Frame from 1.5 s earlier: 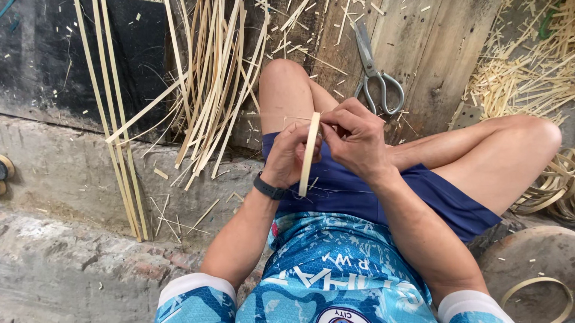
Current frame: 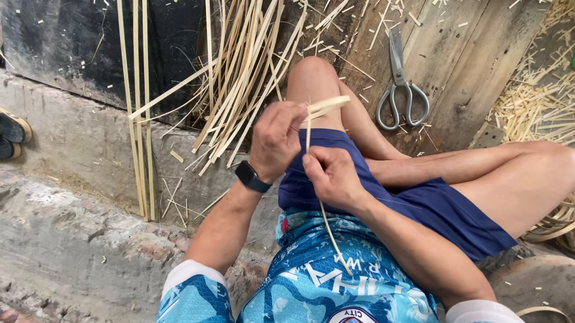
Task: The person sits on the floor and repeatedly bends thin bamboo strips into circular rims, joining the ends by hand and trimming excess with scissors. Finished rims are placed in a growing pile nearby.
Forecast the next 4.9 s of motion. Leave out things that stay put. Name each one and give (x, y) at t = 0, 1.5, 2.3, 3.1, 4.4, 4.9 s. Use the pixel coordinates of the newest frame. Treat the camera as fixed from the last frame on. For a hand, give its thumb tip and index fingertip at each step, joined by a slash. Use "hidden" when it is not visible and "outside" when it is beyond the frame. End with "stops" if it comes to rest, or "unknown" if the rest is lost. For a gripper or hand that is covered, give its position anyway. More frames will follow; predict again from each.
grey metal scissors: (399, 83) (391, 150) (394, 103) (413, 115) stops
bamboo strip ring: (323, 108) (343, 86) (292, 99) (361, 161) (356, 128) (348, 131)
thin bamboo binding strip: (319, 197) (465, 44) (425, 52) stops
left hand: (304, 114)/(303, 110) (337, 106)/(339, 96) (270, 90)/(273, 89) (351, 73)/(341, 124) (333, 81)/(322, 106) (325, 90)/(315, 113)
right hand: (307, 157)/(317, 173) (375, 169)/(394, 160) (394, 125)/(411, 104) (363, 126)/(356, 124) (390, 84)/(394, 117) (378, 88)/(381, 117)

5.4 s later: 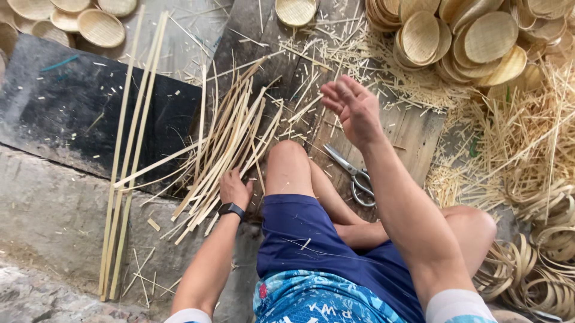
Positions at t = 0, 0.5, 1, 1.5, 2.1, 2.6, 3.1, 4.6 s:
flat bamboo strip: hidden (251, 129) (300, 176) (276, 192) (285, 191) (278, 196) hidden hidden
left hand: (250, 181)/(238, 168) (233, 172)/(231, 167) (220, 218)/(219, 213) (205, 183)/(219, 178) (271, 178)/(266, 187) (256, 158)/(267, 160) (235, 178)/(228, 172) (223, 236)/(222, 225)
right hand: (340, 85)/(334, 77) (331, 161)/(325, 156) (353, 144)/(356, 132) (338, 152)/(325, 155) (297, 167)/(304, 173) (303, 145)/(299, 163) (436, 163)/(423, 168) (386, 149)/(366, 153)

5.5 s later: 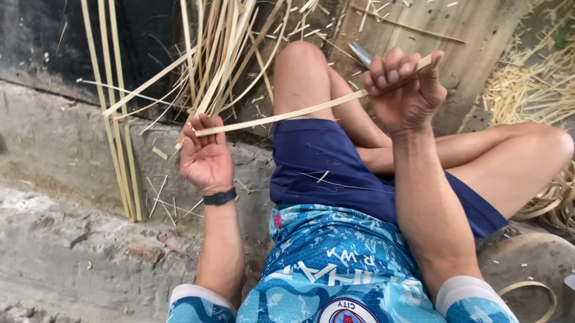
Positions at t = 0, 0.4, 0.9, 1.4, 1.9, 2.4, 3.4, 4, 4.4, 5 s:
flat bamboo strip: (310, 109) (291, 112) (305, 107) (290, 112) (289, 100) (288, 102) (313, 103) (314, 88) (321, 96) (317, 90)
left hand: (187, 139)/(186, 126) (206, 111)/(213, 98) (293, 83)/(285, 98) (271, 82)/(275, 88) (301, 86)/(297, 96) (306, 88)/(302, 99) (292, 81)/(301, 93) (271, 70)/(281, 75) (278, 77)/(290, 84) (272, 75)/(285, 81)
right hand: (446, 54)/(405, 80) (377, 61)/(360, 75) (327, 64)/(335, 83) (324, 85)/(306, 76) (322, 98)/(298, 93) (322, 98)/(299, 94) (324, 74)/(341, 82) (362, 50)/(346, 78) (351, 47)/(361, 80) (360, 46)/(366, 83)

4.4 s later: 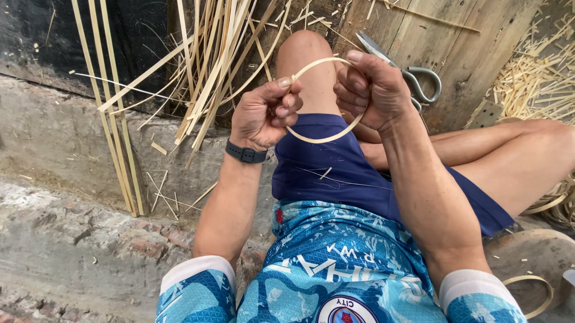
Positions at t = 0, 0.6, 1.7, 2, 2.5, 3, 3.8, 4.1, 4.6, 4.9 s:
thin bamboo binding strip: (429, 18) (429, 18) (429, 18) (429, 18) (374, 67) (322, 113) (324, 112) (303, 95) (277, 78) (270, 77)
flat bamboo strip: (325, 100) (322, 95) (315, 92) (304, 91) (310, 87) (311, 87) (314, 87) (319, 85) (318, 91) (352, 99)
left hand: (283, 80)/(294, 87) (277, 79)/(289, 84) (277, 89)/(289, 92) (264, 92)/(277, 90) (297, 111)/(306, 109) (303, 111)/(311, 107) (304, 110)/(310, 110) (307, 109)/(312, 105) (311, 107)/(310, 113) (324, 117)/(331, 126)
right hand: (358, 52)/(367, 86) (367, 52)/(371, 89) (381, 50)/(371, 59) (387, 42)/(392, 27) (355, 99)/(355, 96) (335, 119)/(339, 119) (336, 116)/(338, 118) (305, 87)/(307, 86) (306, 108)/(305, 102) (353, 101)/(347, 108)

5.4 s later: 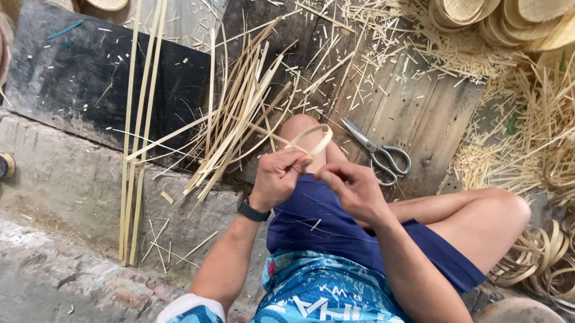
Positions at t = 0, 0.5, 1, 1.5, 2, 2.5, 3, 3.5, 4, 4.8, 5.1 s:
thin bamboo binding strip: (274, 136) (287, 136) (300, 136) (315, 135) (332, 183) (323, 158) (313, 155) (302, 152) (304, 187) (306, 169) (292, 172)
flat bamboo strip: (310, 144) (358, 144) (316, 147) (378, 173) (332, 138) (313, 144) (312, 185) (302, 215) (298, 196) (306, 205) (318, 210)
left hand: (310, 163)/(314, 159) (329, 165)/(338, 171) (314, 165)/(319, 159) (344, 183)/(353, 193) (316, 163)/(323, 149) (281, 142)/(284, 142) (304, 168)/(303, 164) (298, 187)/(300, 183) (304, 180)/(305, 178) (303, 175)/(306, 185) (312, 176)/(302, 184)
right hand: (325, 170)/(320, 169) (338, 144)/(333, 145) (327, 171)/(324, 159) (339, 142)/(335, 153) (327, 177)/(327, 172) (335, 167)/(340, 147) (311, 170)/(306, 166) (311, 174)/(308, 174) (311, 187)/(307, 179) (322, 178)/(324, 174) (322, 184)/(325, 178)

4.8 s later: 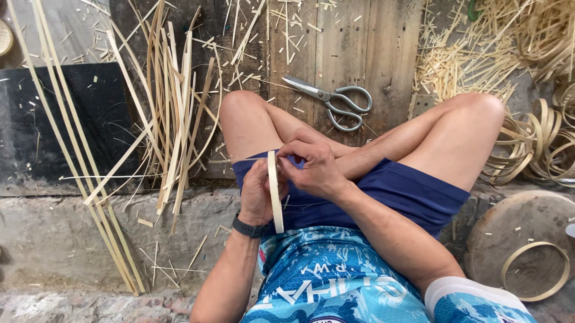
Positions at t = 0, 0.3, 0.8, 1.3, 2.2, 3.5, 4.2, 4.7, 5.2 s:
grey metal scissors: (326, 97) (326, 97) (326, 97) (326, 97) (337, 117) (355, 150) (314, 100) stops
thin bamboo binding strip: (252, 160) (238, 167) (273, 173) (269, 204) (264, 121) (343, 53) stops
flat bamboo strip: (275, 191) (289, 192) (262, 141) (262, 148) (247, 131) (291, 115) (304, 156) (314, 177) (309, 163)
left hand: (266, 161)/(273, 170) (274, 160)/(267, 171) (248, 161)/(239, 152) (249, 164)/(245, 156) (235, 144)/(239, 141) (279, 114)/(281, 112) (286, 131)/(288, 134) (279, 109)/(290, 152) (284, 118)/(295, 146)
right hand: (280, 160)/(280, 155) (282, 167)/(284, 158) (260, 151)/(263, 164) (260, 198)/(278, 204) (349, 136)/(354, 124) (343, 158)/(360, 163) (333, 117)/(333, 99) (298, 157)/(292, 147) (297, 130)/(299, 124)

